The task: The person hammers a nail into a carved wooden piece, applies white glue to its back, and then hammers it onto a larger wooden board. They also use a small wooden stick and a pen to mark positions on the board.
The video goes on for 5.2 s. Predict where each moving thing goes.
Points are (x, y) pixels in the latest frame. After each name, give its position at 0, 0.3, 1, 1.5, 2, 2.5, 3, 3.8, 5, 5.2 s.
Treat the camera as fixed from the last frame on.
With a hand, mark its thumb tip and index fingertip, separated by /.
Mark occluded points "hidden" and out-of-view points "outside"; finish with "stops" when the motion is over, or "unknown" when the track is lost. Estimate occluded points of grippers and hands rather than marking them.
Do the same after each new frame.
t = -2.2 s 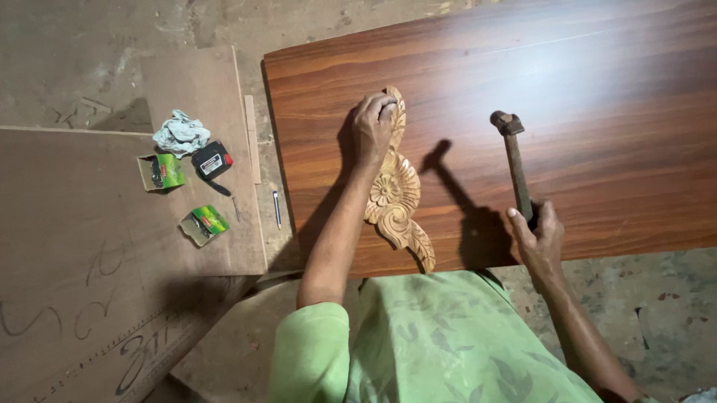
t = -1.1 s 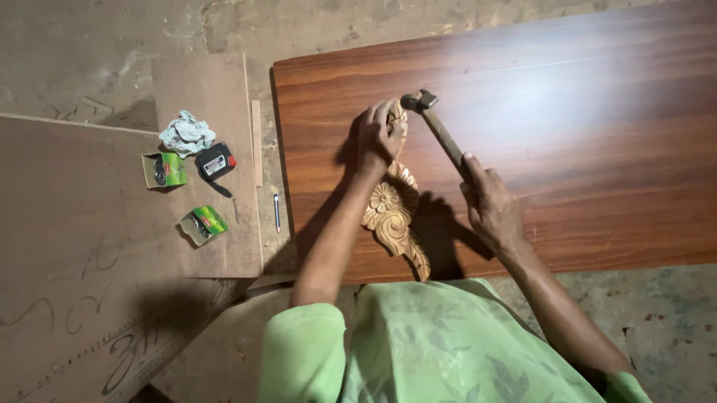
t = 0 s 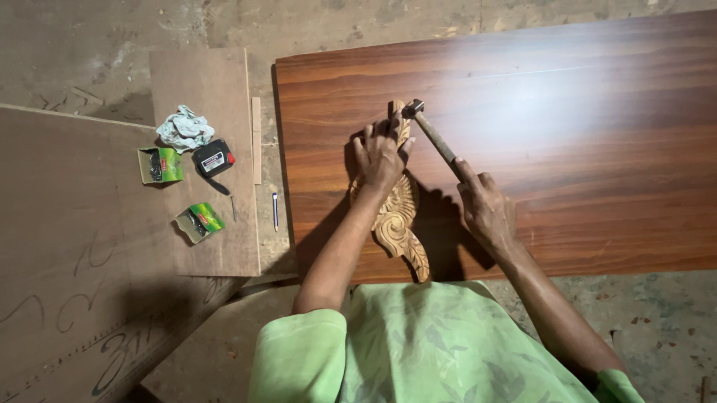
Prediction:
wooden-handled hammer: (450, 159) (449, 161) (452, 159) (450, 150) (452, 146) (453, 150) (453, 178) (445, 205) (487, 235) (484, 238)
left hand: (412, 143)/(396, 120) (405, 140)/(397, 126) (404, 152)/(396, 117) (408, 143)/(380, 104) (407, 143)/(374, 105) (406, 144)/(375, 106) (367, 144)/(334, 125) (168, 171)/(170, 174) (356, 178)/(358, 166) (380, 173)/(381, 167)
right hand: (462, 188)/(461, 161) (461, 187)/(456, 163) (465, 186)/(461, 161) (465, 183)/(464, 160) (466, 185)/(471, 160) (461, 187)/(469, 161) (459, 201)/(458, 173) (450, 226)/(453, 200) (483, 252)/(496, 228) (480, 258)/(493, 233)

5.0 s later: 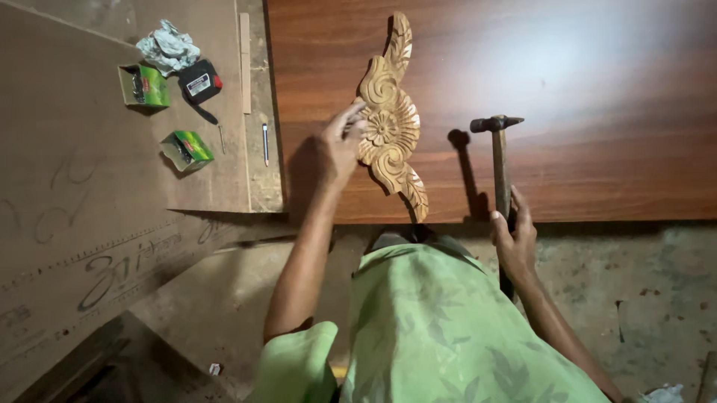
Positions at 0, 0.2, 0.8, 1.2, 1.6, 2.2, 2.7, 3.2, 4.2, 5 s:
wooden-handled hammer: (502, 193) (498, 195) (498, 189) (473, 172) (468, 173) (457, 154) (453, 154) (453, 152) (465, 172) (473, 180)
carved wooden ornament: (389, 124) (389, 124) (391, 123) (391, 124) (388, 122) (383, 118) (384, 115) (384, 117) (419, 125) (419, 125)
small nail: hidden (388, 115) (401, 118) (404, 117) (402, 118) hidden hidden hidden hidden hidden
left hand: (362, 122)/(364, 108) (389, 118)/(391, 110) (402, 119)/(402, 114) (397, 114)/(402, 113) (398, 114)/(402, 113) (391, 112)/(395, 107) (379, 110)/(386, 86) (380, 109)/(382, 78) (274, 91)/(262, 77) (171, 82)/(169, 89)
right hand: (495, 211)/(512, 185) (491, 217)/(509, 190) (493, 215)/(510, 187) (481, 201)/(492, 170) (475, 203)/(485, 173) (467, 182)/(463, 152) (468, 175)/(463, 147) (465, 171)/(460, 141) (476, 200)/(478, 172) (474, 209)/(490, 177)

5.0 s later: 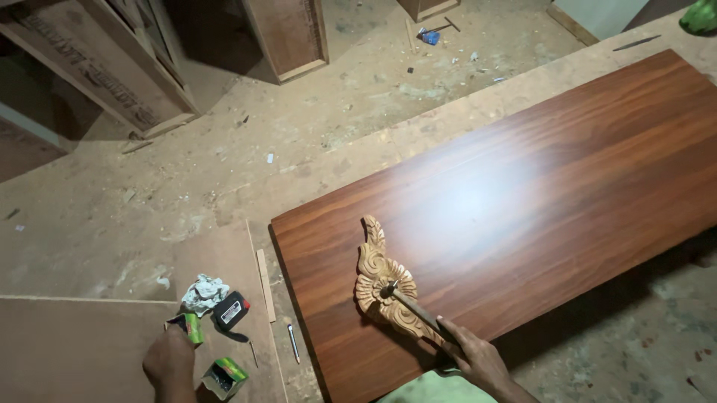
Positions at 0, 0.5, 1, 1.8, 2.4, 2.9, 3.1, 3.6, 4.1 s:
wooden-handled hammer: (430, 321) (434, 321) (443, 319) (454, 324) (463, 336) (453, 330) (443, 327) (391, 327) (391, 330)
carved wooden ornament: (384, 288) (384, 288) (384, 288) (384, 288) (384, 288) (384, 288) (384, 288) (375, 301) (372, 305)
small nail: hidden hidden (326, 313) (336, 309) (342, 306) (357, 310) (357, 311) (352, 310) hidden
left hand: (181, 330)/(179, 337) (169, 320)/(163, 328) (321, 317)/(319, 314) (380, 367)/(380, 364) (342, 310)/(341, 304) (355, 313)/(354, 309) (354, 313)/(354, 309) (349, 314)/(350, 308) (348, 315)/(347, 307)
right hand: (445, 346)/(441, 313) (449, 350)/(447, 315) (453, 345)/(454, 315) (461, 341)/(464, 313) (478, 367)/(483, 337) (469, 362)/(473, 332) (463, 361)/(465, 330) (428, 362)/(408, 327) (424, 357)/(408, 327)

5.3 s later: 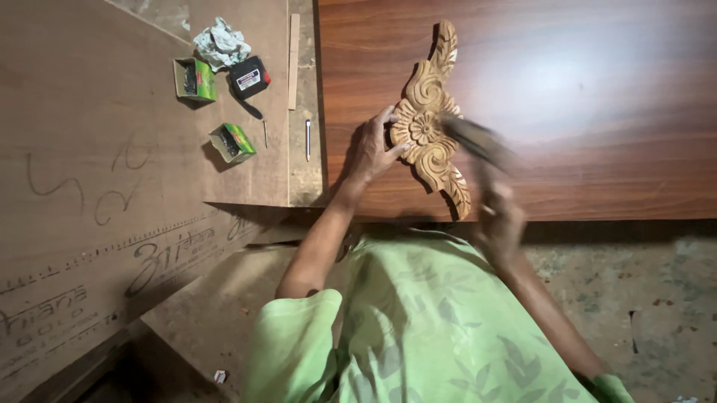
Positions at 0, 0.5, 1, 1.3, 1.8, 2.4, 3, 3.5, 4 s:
wooden-handled hammer: (482, 170) (462, 165) (567, 128) (575, 122) (581, 115) (595, 95) stops
carved wooden ornament: (427, 128) (433, 120) (454, 137) (433, 144) (354, 183) (488, 163) outside outside outside
left hand: (406, 145)/(388, 104) (410, 141)/(395, 99) (472, 82)/(451, 38) (409, 125)/(392, 90) (340, 192)/(306, 154) (453, 175)/(448, 132) outside outside outside
right hand: (491, 194)/(475, 192) (465, 198)/(476, 169) (564, 146)/(580, 126) (575, 138)/(593, 118) (583, 126)/(596, 109) (477, 229)/(488, 170) (690, 297)/outside outside outside

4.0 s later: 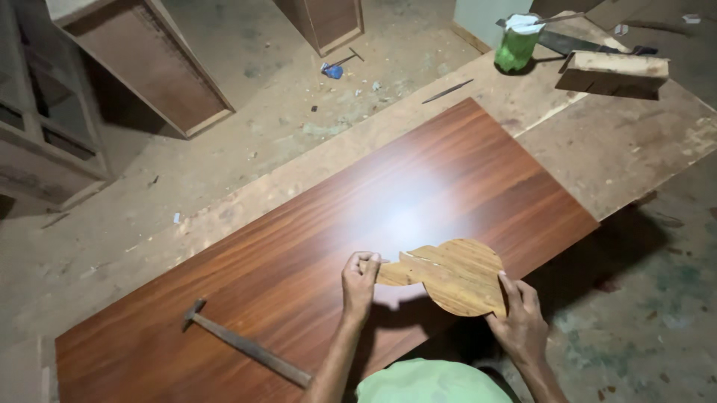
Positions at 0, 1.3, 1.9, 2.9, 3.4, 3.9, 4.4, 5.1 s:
carved wooden ornament: (454, 276) (447, 152) (457, 150) (461, 151) (462, 140) (466, 115) (472, 111) (475, 114)
glue spreader stick: (547, 20) (547, 20) outside outside outside outside outside outside
left hand: (375, 260)/(376, 261) (434, 156)/(427, 157) (450, 155)/(438, 159) (454, 154)/(442, 162) (451, 148)/(443, 152) (452, 121)/(443, 125) (457, 117)/(448, 120) (458, 119)/(450, 121)
right hand: (491, 313)/(504, 274) (505, 93)/(492, 79) (474, 47)/(463, 43) (477, 30)/(469, 36) (477, 39)/(474, 42) (499, 40)/(492, 42) (494, 63)/(482, 58) (493, 56)/(482, 51)

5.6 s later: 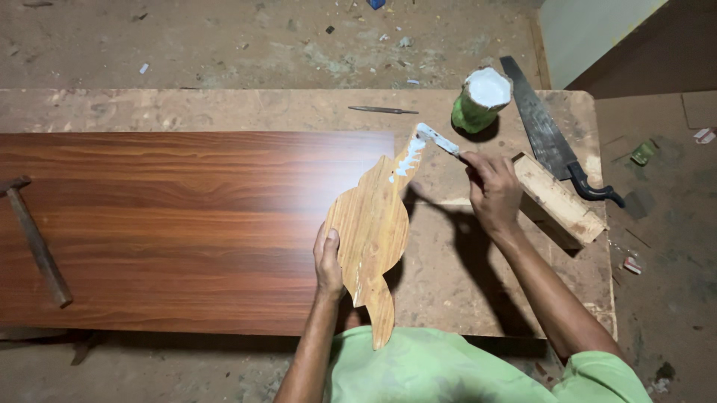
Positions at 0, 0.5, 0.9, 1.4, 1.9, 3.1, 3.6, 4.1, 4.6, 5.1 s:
carved wooden ornament: (370, 232) (366, 238) (368, 236) (366, 231) (367, 229) (365, 230) (353, 236) (351, 227) (363, 211) (365, 212)
glue spreader stick: (449, 147) (457, 134) (448, 148) (420, 196) (408, 192) (453, 130) (504, 99) (516, 97) (489, 131) (414, 192)
left hand: (332, 230)/(340, 211) (330, 236)/(340, 217) (331, 235)/(339, 216) (330, 234)/(338, 215) (330, 233)/(338, 213) (328, 233)/(337, 213) (314, 235)/(320, 211) (312, 225)/(318, 202) (321, 207)/(325, 184) (321, 204)/(328, 183)
right hand: (470, 172)/(462, 155) (475, 161)/(470, 144) (471, 171)/(463, 151) (449, 213)/(439, 199) (435, 212)/(428, 197) (477, 156)/(474, 138) (526, 108)/(516, 100) (540, 98)/(530, 95) (518, 145)/(509, 133) (447, 205)/(429, 191)

